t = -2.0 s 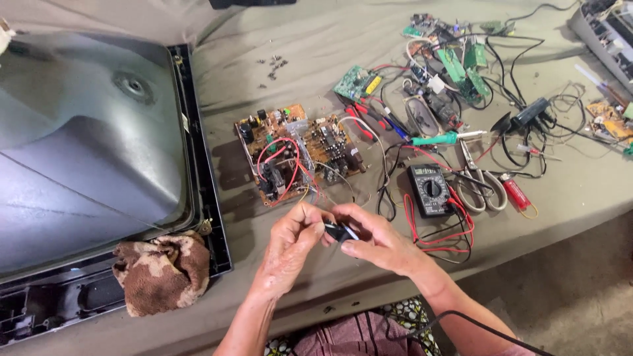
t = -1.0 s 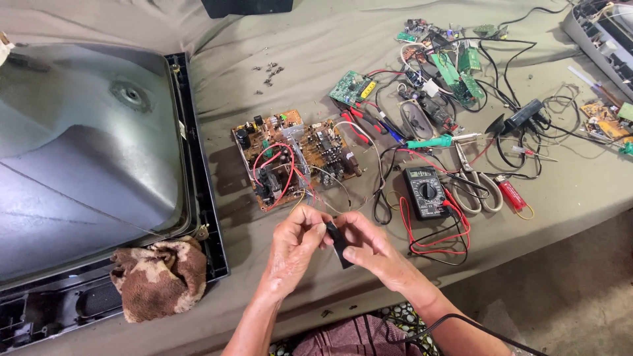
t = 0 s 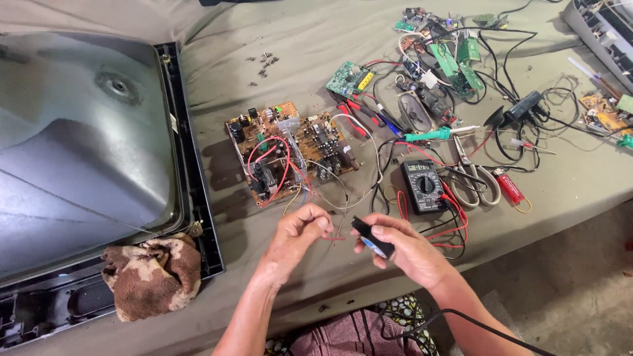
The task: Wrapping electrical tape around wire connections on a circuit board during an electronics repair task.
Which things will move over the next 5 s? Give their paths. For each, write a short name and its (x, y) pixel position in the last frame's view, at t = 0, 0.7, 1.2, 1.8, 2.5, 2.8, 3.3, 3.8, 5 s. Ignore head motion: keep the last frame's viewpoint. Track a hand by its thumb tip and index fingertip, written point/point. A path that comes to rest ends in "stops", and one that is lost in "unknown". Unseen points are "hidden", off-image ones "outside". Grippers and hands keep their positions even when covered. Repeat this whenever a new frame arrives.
black electrical tape roll: (377, 242) (387, 252) (364, 261) (367, 263) (354, 273) (349, 268) (346, 267) (342, 268) (337, 266)
thin red wire: (329, 235) (320, 205) stops
long thin spliced red wire: hidden (336, 240) (320, 238) (323, 245) (320, 250) (318, 251) (318, 252) (314, 252) (314, 240)
left hand: (328, 221)/(335, 224) (336, 244)/(339, 244) (320, 236)/(336, 232) (322, 248)/(334, 220) (317, 259)/(335, 216) (314, 261)/(332, 214) (312, 261)/(333, 214) (309, 264)/(329, 216) (311, 246)/(321, 236)
right hand: (374, 230)/(359, 231) (387, 235)/(375, 231) (366, 244)/(347, 242) (367, 249)/(352, 245) (352, 257)/(333, 260) (348, 252)/(330, 249) (345, 253)/(326, 247) (339, 255)/(321, 250) (338, 253)/(321, 240)

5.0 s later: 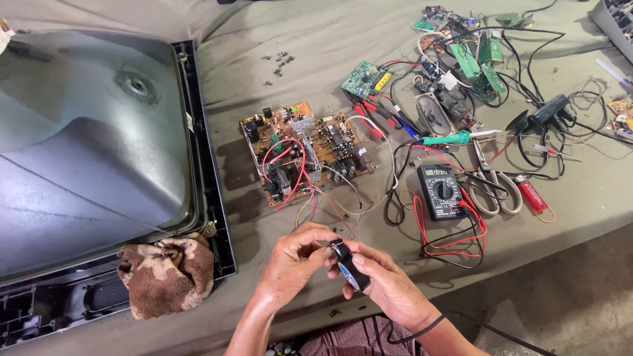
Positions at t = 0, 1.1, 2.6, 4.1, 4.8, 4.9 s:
black electrical tape roll: (353, 273) (349, 274) (349, 274) (336, 260) stops
left hand: (328, 252)/(338, 242) (324, 248)/(339, 247) (319, 251)/(329, 240) (316, 249)/(319, 241) (318, 250)/(313, 232) (318, 251)/(313, 231)
right hand: (355, 261)/(337, 246) (355, 258)/(337, 248) (353, 256)/(331, 242) (332, 244)/(326, 244) stops

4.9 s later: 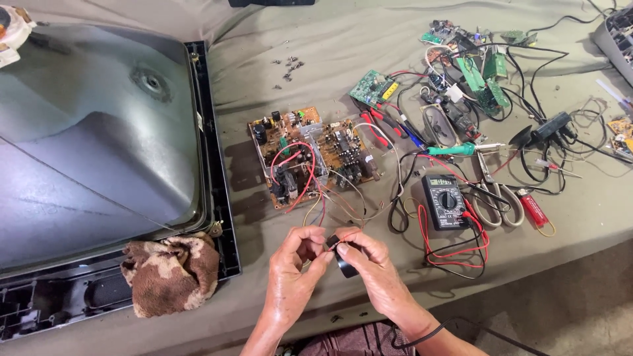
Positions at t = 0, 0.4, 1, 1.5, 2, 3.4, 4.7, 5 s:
black electrical tape roll: (347, 262) (349, 264) (349, 264) (350, 265) (347, 267) (346, 275) stops
left hand: (329, 254)/(325, 234) (328, 254)/(326, 242) (327, 254)/(329, 247) stops
right hand: (342, 249)/(337, 246) (339, 251)/(336, 251) (339, 255)/(335, 249) (339, 254)/(333, 249) (337, 255)/(331, 249) (356, 254)/(337, 242) (356, 263)/(339, 249) (355, 261)/(337, 250)

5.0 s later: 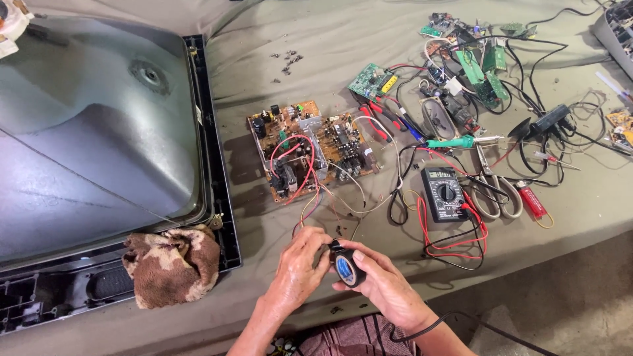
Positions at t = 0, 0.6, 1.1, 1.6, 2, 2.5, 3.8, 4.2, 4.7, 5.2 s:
black electrical tape roll: (348, 268) (357, 262) (354, 236) (342, 225) (341, 222) (339, 224) (327, 225) stops
long thin spliced red wire: (329, 245) (329, 250) (331, 249) (323, 243) (322, 241) (321, 246) (314, 248) stops
left hand: (325, 249)/(328, 244) (324, 250)/(327, 251) (317, 253)/(325, 252) (310, 250)/(319, 248) (312, 246)/(316, 246) (308, 255)/(320, 216) (311, 267)/(307, 261) (319, 259)/(314, 245) (322, 247)/(318, 251) (314, 245)/(316, 254)
right hand: (356, 254)/(338, 243) (349, 267)/(335, 252) (343, 238)/(343, 234) (332, 218)/(336, 217) (330, 214)/(330, 215) (327, 215)/(329, 217) (331, 241)/(319, 214) (332, 241)/(321, 211) (331, 241)/(322, 216) (330, 234)/(323, 216)

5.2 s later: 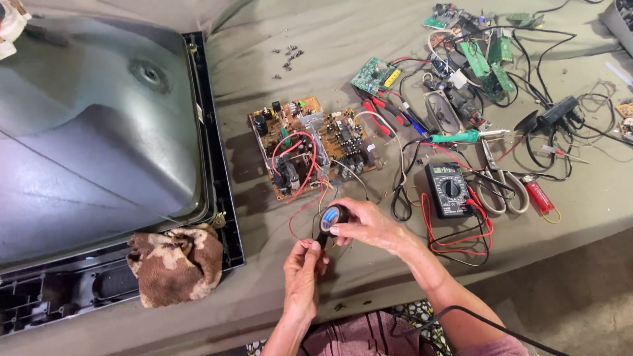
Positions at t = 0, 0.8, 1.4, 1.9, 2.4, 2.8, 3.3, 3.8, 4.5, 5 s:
black electrical tape roll: (333, 220) (326, 226) (326, 230) (327, 237) stops
large scissors with pale handles: (494, 176) (494, 176) (494, 176) (494, 176) (502, 175) (533, 170) (559, 216) (345, 239) (330, 225) (330, 221)
long thin spliced red wire: (318, 243) (314, 243) (308, 243) (308, 245) (307, 246) (307, 245) (306, 246) (297, 249) (301, 248) (310, 243)
left hand: (316, 242)/(318, 251) (316, 244)/(313, 251) (310, 244)/(308, 251) (310, 247)/(307, 253) (310, 246)/(307, 252) (310, 247)/(308, 252) (307, 247)/(306, 253) (302, 253)/(300, 260) (304, 248)/(299, 255) (312, 244)/(309, 253)
right hand: (331, 231)/(325, 212) (323, 232)/(319, 221) (332, 231)/(337, 208) (510, 201)/(523, 195) (511, 200)/(521, 185) (529, 192)/(555, 173) (545, 218)/(557, 178) (343, 219)/(324, 220) (340, 241)/(323, 214) (347, 242)/(327, 209)

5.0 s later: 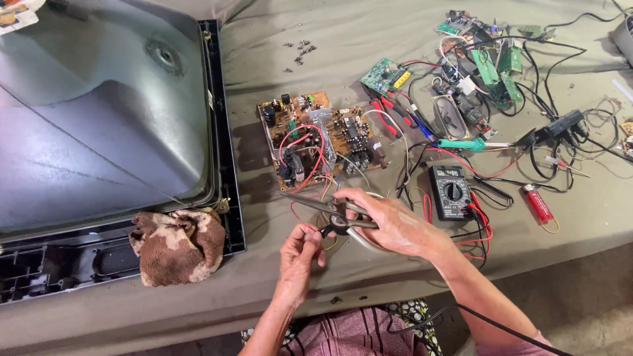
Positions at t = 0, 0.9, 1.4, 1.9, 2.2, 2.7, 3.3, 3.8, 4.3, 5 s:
black electrical tape roll: (339, 223) (337, 207) (337, 203) (336, 199) (347, 207) (329, 194) (330, 200) (347, 200) stops
large scissors with pale handles: (338, 212) (329, 208) (335, 210) (337, 188) (388, 179) (413, 246) (397, 254) (391, 252) (385, 245) (377, 240)
left hand: (319, 233)/(315, 242) (336, 230)/(332, 199) (352, 224)/(350, 208) (347, 219)/(344, 210) (347, 226)/(345, 217) (326, 213)/(329, 202) (329, 215)/(333, 209) (343, 218)/(343, 213) stops
right hand: (354, 233)/(337, 200) (344, 221)/(319, 186) (349, 215)/(317, 193) (351, 211)/(328, 168) (372, 206)/(363, 165) (401, 262)/(392, 234) (393, 287)/(386, 247) (390, 289)/(386, 245) (378, 282)/(377, 239) (370, 277)/(370, 236)

